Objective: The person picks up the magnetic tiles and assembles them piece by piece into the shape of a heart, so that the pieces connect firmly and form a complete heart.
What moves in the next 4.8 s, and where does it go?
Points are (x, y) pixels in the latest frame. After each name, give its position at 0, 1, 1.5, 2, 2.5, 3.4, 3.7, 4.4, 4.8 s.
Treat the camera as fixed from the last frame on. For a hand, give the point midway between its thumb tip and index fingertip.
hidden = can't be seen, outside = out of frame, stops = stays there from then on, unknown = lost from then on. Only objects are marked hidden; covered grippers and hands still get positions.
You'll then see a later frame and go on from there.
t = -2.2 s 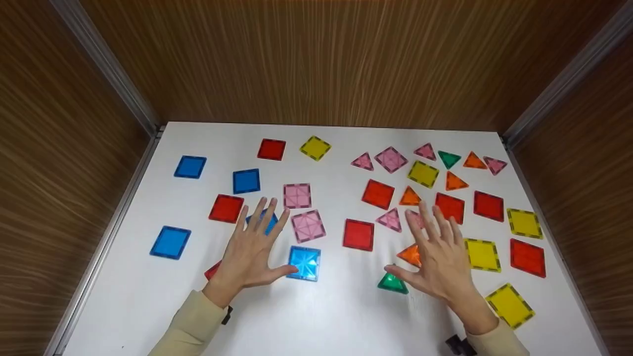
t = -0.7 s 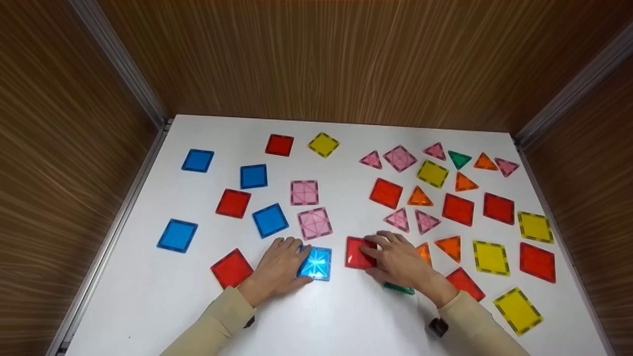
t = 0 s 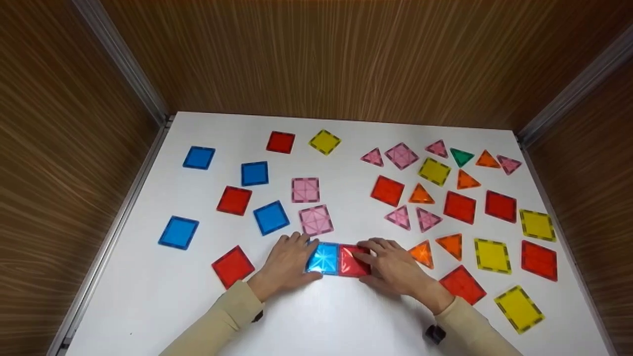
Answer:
pink square tile: (315, 221) (325, 225) (322, 228) stops
pink square tile: (306, 190) (306, 190) (306, 190) (306, 190) (306, 190) (325, 200) (344, 219) (353, 229) (352, 231)
left hand: (325, 254) (332, 240) (329, 241) (321, 208) (314, 191) (329, 202) (348, 221) (360, 231) (345, 231)
right hand: (361, 264) (366, 263) (365, 262) (366, 262) (368, 263) (372, 262) (372, 262) (374, 253) (367, 244)

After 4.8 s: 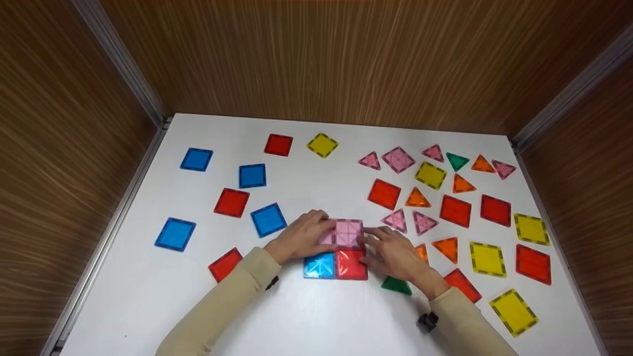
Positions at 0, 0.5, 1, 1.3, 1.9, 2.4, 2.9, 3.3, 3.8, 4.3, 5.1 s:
red square tile: (384, 194) (384, 194) (384, 194) (384, 194) (382, 192) (384, 194) (382, 212) (370, 218) (365, 219) stops
left hand: (342, 233) (323, 239) (322, 232) (324, 238) (324, 241) (325, 242) (325, 242) (325, 242) (325, 242) (289, 221) (282, 218)
right hand: (364, 247) (360, 246) (359, 237) (374, 211) (381, 193) (383, 192) (388, 201) (379, 209) (372, 210) stops

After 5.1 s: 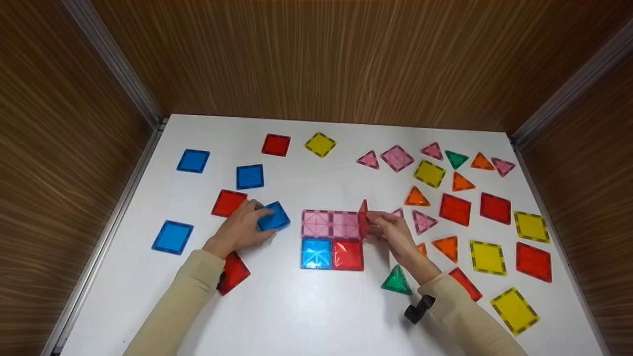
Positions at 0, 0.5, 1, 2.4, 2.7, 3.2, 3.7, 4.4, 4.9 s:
light blue faceted square tile: (316, 253) (316, 253) (316, 253) (317, 257) (327, 266) (336, 267) (337, 266) (334, 258) (334, 258)
red square tile: (347, 254) (347, 254) (347, 254) (349, 256) (353, 252) (354, 242) (353, 241) (337, 229) (336, 228)
pink square tile: (316, 223) (316, 223) (316, 223) (314, 228) (312, 238) (310, 248) (310, 249) (303, 254) (303, 255)
pink square tile: (345, 224) (345, 224) (345, 224) (343, 226) (336, 225) (328, 225) (327, 224) (307, 225) (307, 225)
red square tile: (363, 219) (363, 218) (364, 218) (362, 217) (351, 210) (338, 206) (338, 206) (310, 204) (310, 204)
blue square tile: (273, 217) (304, 204) (328, 208) (345, 205) (331, 207) (321, 204) (315, 212) (292, 220) (292, 219)
left hand: (281, 219) (311, 205) (332, 204) (349, 202) (336, 204) (325, 207) (333, 194) (305, 197) (305, 198)
right hand: (374, 212) (375, 212) (376, 211) (369, 217) (364, 211) (355, 205) (355, 204) (331, 193) (333, 171)

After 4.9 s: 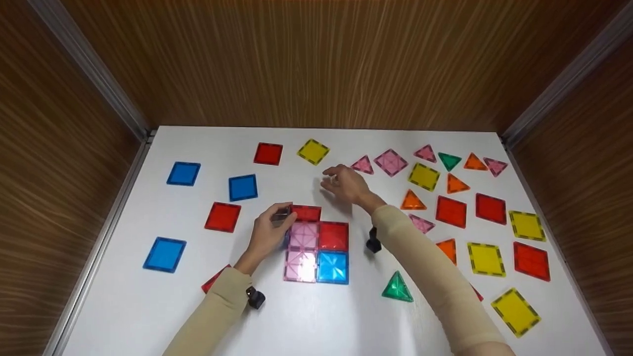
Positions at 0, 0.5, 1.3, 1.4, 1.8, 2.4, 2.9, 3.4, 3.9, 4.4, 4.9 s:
light blue faceted square tile: (332, 268) (332, 268) (332, 268) (332, 268) (332, 268) (332, 268) (332, 268) (332, 268) (332, 271) (332, 273) (322, 275)
blue square tile: (288, 230) (287, 231) (287, 231) (287, 231) (287, 232) (287, 231) (287, 232) (288, 232) (288, 232) (289, 223) (298, 215)
yellow square tile: (314, 151) (313, 150) (329, 179) (328, 180) (329, 180) (345, 192) (348, 206) (337, 216) (338, 218) (338, 220) (345, 228)
left hand: (300, 208) (300, 207) (300, 208) (300, 208) (299, 208) (300, 208) (300, 208) (301, 208) (302, 208) (298, 221) (304, 214)
right hand: (328, 178) (317, 170) (334, 191) (332, 191) (330, 185) (348, 194) (358, 202) (346, 209) (347, 210) (347, 212) (353, 219)

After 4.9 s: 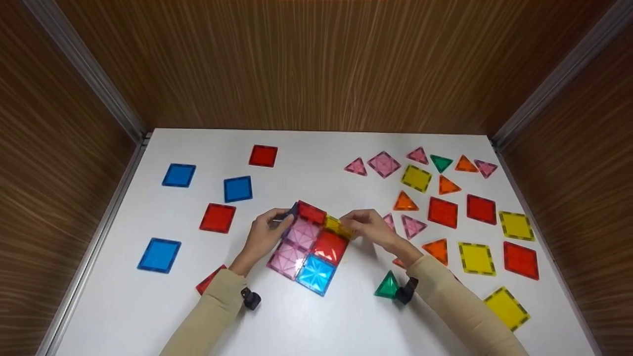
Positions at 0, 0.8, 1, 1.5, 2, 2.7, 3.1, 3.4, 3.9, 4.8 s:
pink square tile: (288, 260) (291, 255) (291, 255) (291, 255) (291, 255) (291, 255) (291, 255) (291, 255) (291, 255) (295, 249)
pink square tile: (304, 233) (310, 231) (310, 231) (310, 231) (310, 231) (310, 231) (310, 231) (310, 231) (310, 231) (317, 231)
red square tile: (312, 213) (320, 211) (321, 211) (321, 211) (321, 211) (321, 211) (321, 211) (321, 211) (321, 211) (330, 213)
blue square tile: (292, 216) (299, 215) (298, 215) (298, 215) (298, 215) (298, 215) (298, 215) (298, 215) (298, 215) (308, 212)
yellow square tile: (338, 227) (346, 229) (345, 230) (346, 230) (345, 229) (345, 230) (345, 229) (345, 229) (346, 229) (352, 235)
red square tile: (218, 218) (218, 218) (218, 218) (218, 219) (220, 217) (230, 214) (258, 218) (273, 224) (279, 239) (285, 231)
left hand: (298, 214) (298, 212) (273, 209) (221, 211) (227, 215) (239, 213) (266, 215) (279, 222) (287, 232) (286, 231)

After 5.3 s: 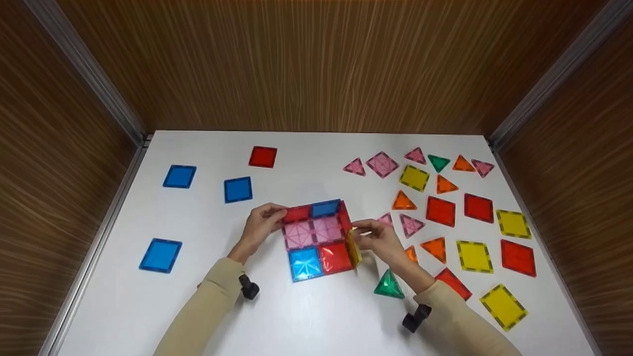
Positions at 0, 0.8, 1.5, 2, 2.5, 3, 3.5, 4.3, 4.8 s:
red square tile: (223, 285) (223, 285) (223, 285) (222, 287) (232, 274) (264, 245) (282, 227) (289, 221) (288, 223)
left hand: (292, 209) (297, 203) (246, 238) (244, 279) (248, 270) (276, 231) (292, 212) (295, 218) (296, 224)
right hand: (357, 228) (359, 227) (359, 228) (360, 228) (359, 228) (360, 228) (359, 228) (360, 226) (355, 205)

